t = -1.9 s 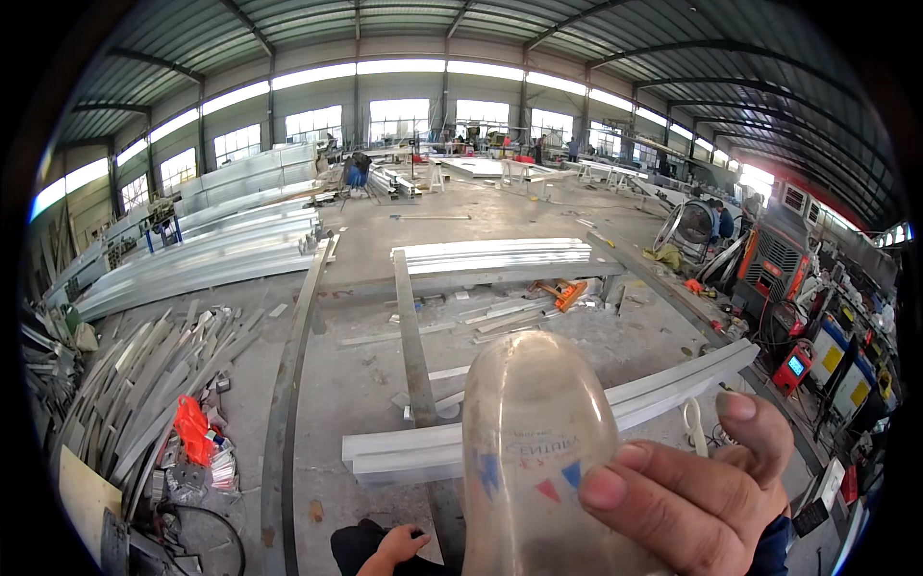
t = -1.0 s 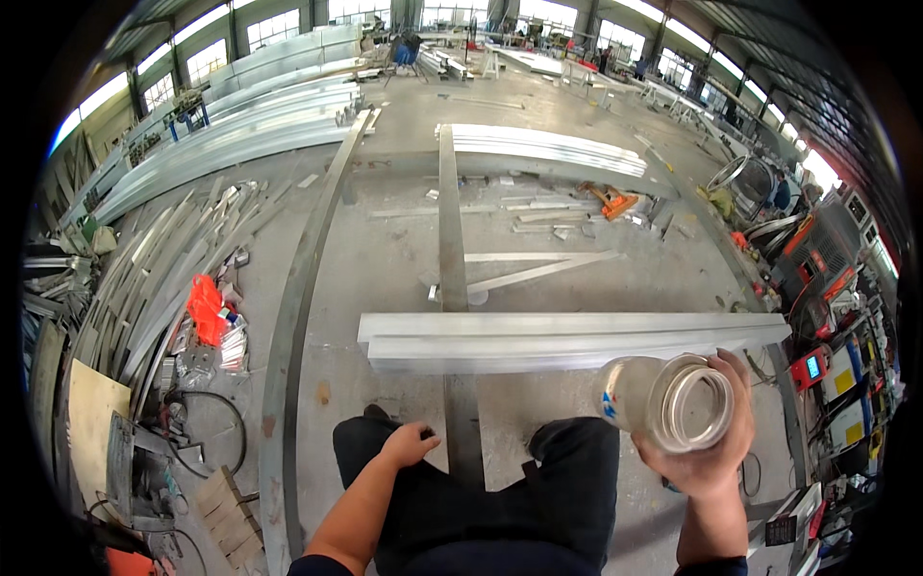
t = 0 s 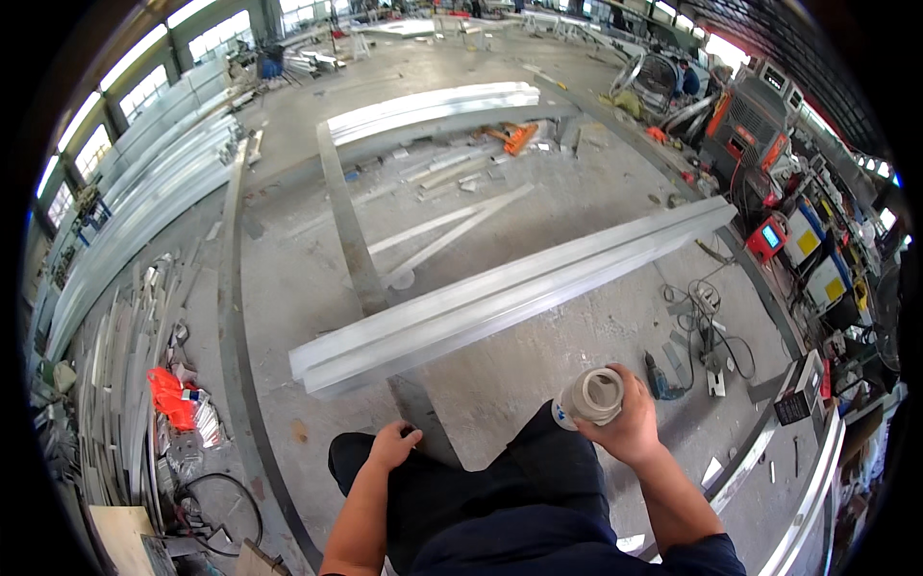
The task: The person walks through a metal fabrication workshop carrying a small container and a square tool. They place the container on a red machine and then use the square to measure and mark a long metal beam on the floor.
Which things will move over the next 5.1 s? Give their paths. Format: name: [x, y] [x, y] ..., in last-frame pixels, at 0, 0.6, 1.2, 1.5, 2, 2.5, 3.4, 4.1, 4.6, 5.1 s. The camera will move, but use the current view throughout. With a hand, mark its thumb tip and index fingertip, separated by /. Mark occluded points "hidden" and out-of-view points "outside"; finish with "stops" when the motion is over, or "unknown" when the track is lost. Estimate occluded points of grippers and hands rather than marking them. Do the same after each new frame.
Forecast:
clear plastic bottle: [590, 399] [663, 366] [844, 427] [856, 468] hidden [881, 397] [869, 423] [876, 419] [863, 387] [867, 383]
round bottle lid with strap: hidden [801, 515] [801, 515] [801, 515] [801, 515] [801, 515] [800, 516] [822, 487] [870, 401] [875, 380]
left hand: [419, 431]/[412, 431] [398, 441]/[389, 443] [671, 333]/[655, 331] [687, 345]/[673, 343] [720, 328]/[708, 328] [845, 367]/[845, 364] [867, 437]/[867, 424] [876, 434]/[872, 421] [863, 392]/[863, 381] [866, 387]/[868, 377]
right hand: [584, 417]/[611, 367] [652, 392]/[676, 339] [837, 440]/[852, 422] [850, 475]/[862, 465] unknown

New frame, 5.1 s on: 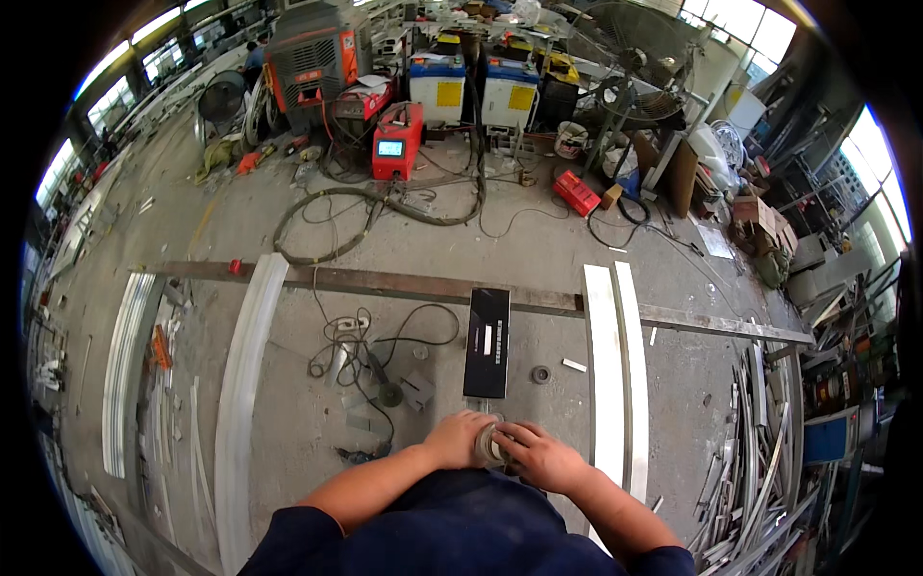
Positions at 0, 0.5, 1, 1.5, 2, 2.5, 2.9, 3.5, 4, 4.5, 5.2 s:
clear plastic bottle: [490, 445] [528, 464] [462, 465] [344, 436] [356, 331] [463, 211] [466, 164] [449, 143] [431, 95] [408, 85] [394, 108]
round bottle lid with strap: [499, 446] [535, 459] [470, 460] [374, 439] [382, 334] [477, 224] [481, 177] [467, 156] [448, 103] [413, 92] [399, 111]
left hand: [487, 457]/[496, 423] [520, 479]/[523, 449] [469, 482]/[460, 448] [366, 456]/[359, 419] [333, 410]/[327, 390] [333, 304]/[328, 302] [303, 319]/[295, 327] [375, 159]/[373, 167] [319, 189]/[317, 195] [347, 189]/[350, 192] [425, 127]/[426, 134]
right hand: [513, 467]/[499, 434] [551, 470]/[549, 433] [471, 476]/[465, 441] [391, 460]/[395, 439] [400, 349]/[403, 355] [481, 234]/[478, 241] [489, 185]/[482, 192] [466, 163]/[462, 166] [451, 107]/[450, 111] [417, 94]/[416, 96] [408, 118]/[410, 120]

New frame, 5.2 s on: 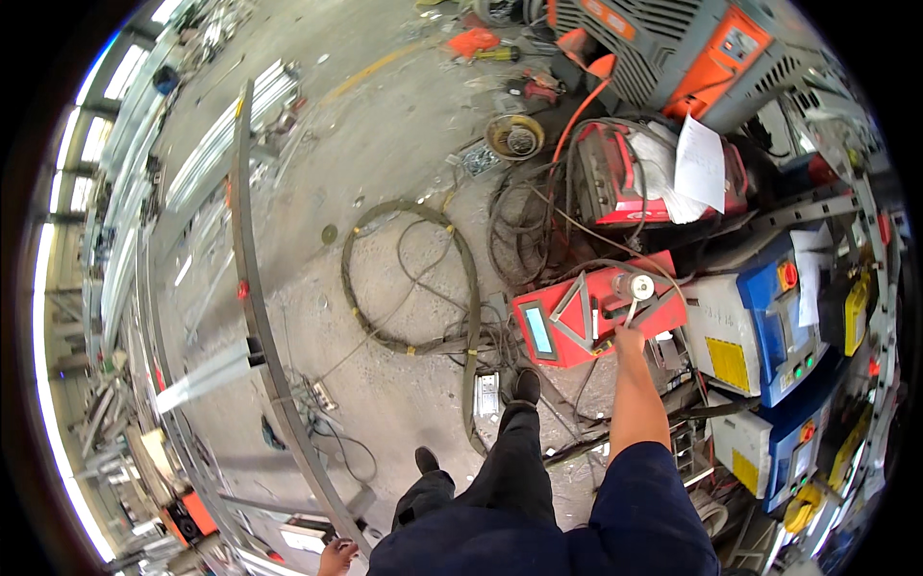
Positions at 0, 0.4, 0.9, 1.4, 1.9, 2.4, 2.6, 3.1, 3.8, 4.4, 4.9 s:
left hand: [353, 545]/[352, 542] [380, 553]/[380, 549] [365, 560]/[374, 558] [430, 571]/[443, 569] outside outside outside outside outside outside [353, 567]/[358, 566]
right hand: [619, 326]/[624, 327] [535, 379]/[548, 374] [412, 401]/[421, 398] [278, 403]/[285, 398] [299, 457]/[306, 451] [303, 511]/[308, 502] [294, 506]/[298, 501] [301, 514]/[306, 507] [360, 526]/[370, 524] [441, 546]/[450, 539] [466, 519]/[477, 518]

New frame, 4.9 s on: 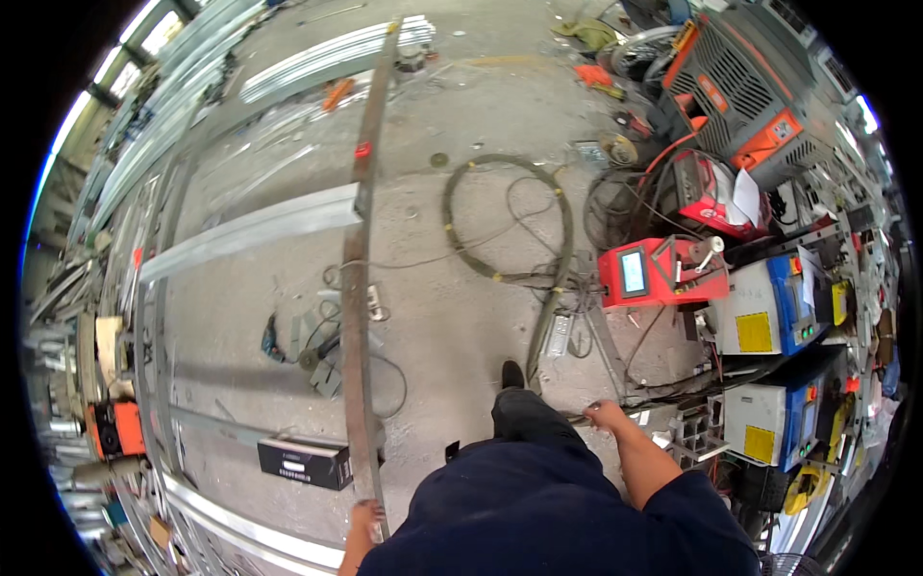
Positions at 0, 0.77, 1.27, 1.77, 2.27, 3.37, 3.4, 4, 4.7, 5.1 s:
red tape measure: [362, 150] [362, 150] [365, 154] [463, 192] [445, 363] [444, 411] [446, 412] [448, 393] [567, 574] outside
metal triangle square: [665, 264] [665, 264] [665, 264] [665, 264] [675, 258] [510, 230] [497, 232] [399, 420] outside outside
left hand: [375, 498]/[378, 500] [368, 174]/[349, 180] [376, 154]/[364, 151] [465, 185]/[468, 188] [458, 370]/[448, 369] [431, 393]/[438, 394] [431, 394]/[436, 394] [420, 403]/[412, 395] outside outside
right hand: [584, 411]/[588, 417] [625, 367]/[628, 360] [608, 286]/[607, 303] [643, 300]/[649, 312] [651, 259]/[660, 267] [526, 225]/[531, 225] [513, 227]/[518, 225] [432, 377]/[415, 394] [403, 432]/[399, 421] [394, 518]/[393, 509]

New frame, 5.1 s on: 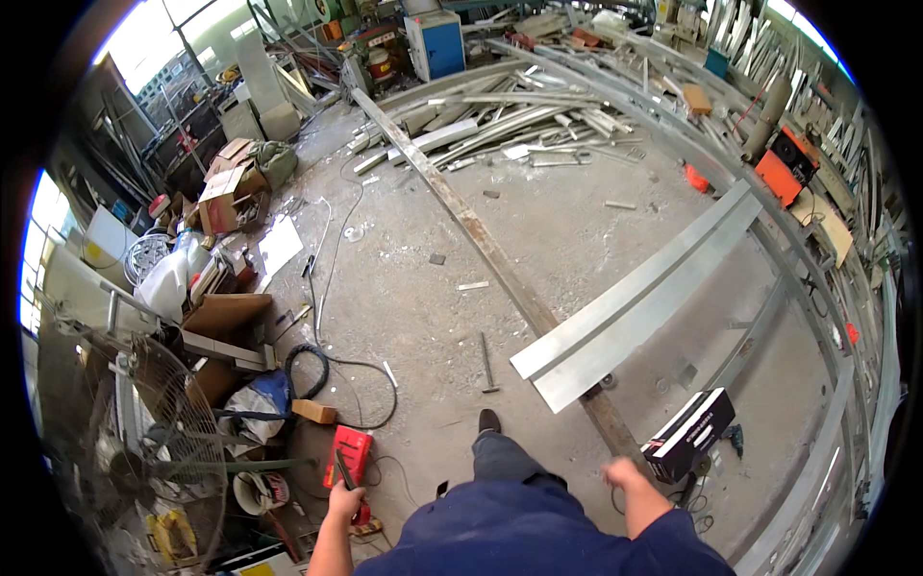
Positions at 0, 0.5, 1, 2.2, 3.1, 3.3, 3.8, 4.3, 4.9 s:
red tape measure: [361, 513] [325, 355] [318, 242] [453, 116] [515, 110] [529, 110] [535, 112] [534, 112] [526, 113]
metal triangle square: [343, 468] [324, 310] [327, 208] [466, 100] [525, 105] [536, 111] [525, 126] [525, 122] [539, 112]
thin flat metal strip: hidden hidden hidden [603, 156] [603, 156] [603, 156] [603, 156] [553, 150] [612, 148]
left hand: [360, 495]/[356, 491] [350, 426]/[347, 431] [328, 231]/[325, 234] [464, 111]/[454, 115] [522, 109]/[518, 113] [533, 111]/[528, 115] stops
right hand: [595, 470]/[601, 480] [524, 288]/[531, 288] [536, 259]/[541, 269] [593, 161]/[591, 167] [609, 129]/[612, 135] [594, 127]/[599, 132] [574, 157]/[574, 159] [569, 153]/[569, 155] [604, 152]/[603, 157]

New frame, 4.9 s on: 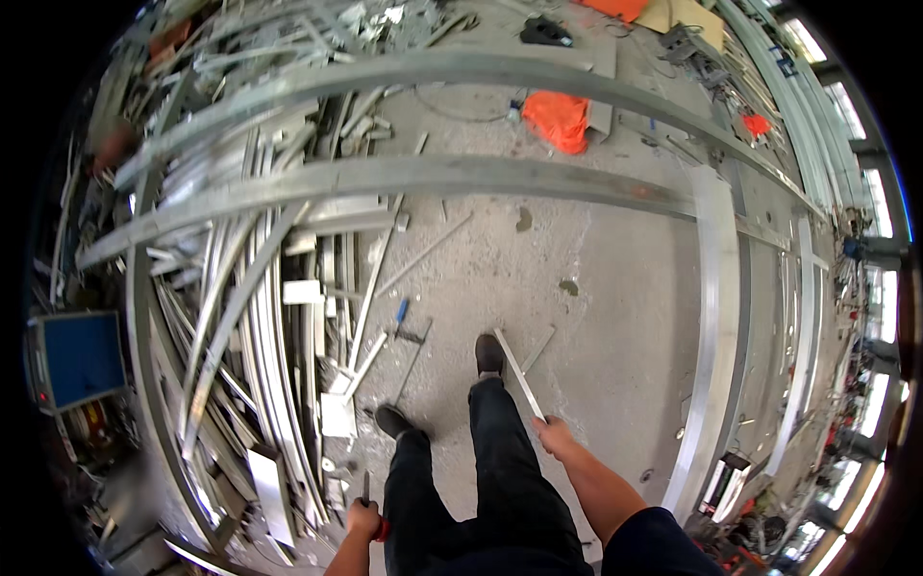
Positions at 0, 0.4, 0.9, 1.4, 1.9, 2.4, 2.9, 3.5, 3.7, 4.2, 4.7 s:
red tape measure: [381, 528] [354, 521] [332, 460] [362, 442] [532, 414] [662, 386] [721, 377] [761, 415] [772, 426] [732, 375] [691, 374]
metal triangle square: [365, 488] [352, 470] [377, 439] [406, 403] [570, 391] [669, 386] [718, 386] [758, 402] [764, 431] [735, 374] [698, 372]
thin flat metal strip: [519, 374] [564, 386] [625, 461] [648, 493] [663, 514] [665, 534] [684, 535] [683, 515] [677, 520] [704, 518] [720, 518]
left hand: [373, 503]/[367, 504] [362, 497]/[352, 496] [351, 446]/[340, 446] [387, 430]/[372, 424] [552, 401]/[544, 404] [666, 391]/[660, 384] [723, 384]/[717, 377] [763, 403]/[762, 396] [769, 431]/[767, 424] [730, 383]/[725, 379] [697, 375]/[690, 371]
right hand: [532, 418]/[537, 426] [572, 420]/[573, 433] [604, 493]/[595, 504] [570, 549]/[565, 554] [632, 536]/[622, 538] [631, 549]/[620, 550] [656, 546]/[648, 547] [677, 531]/[666, 528] [666, 533]/[655, 532] [677, 535]/[671, 535] [689, 533]/[683, 534]

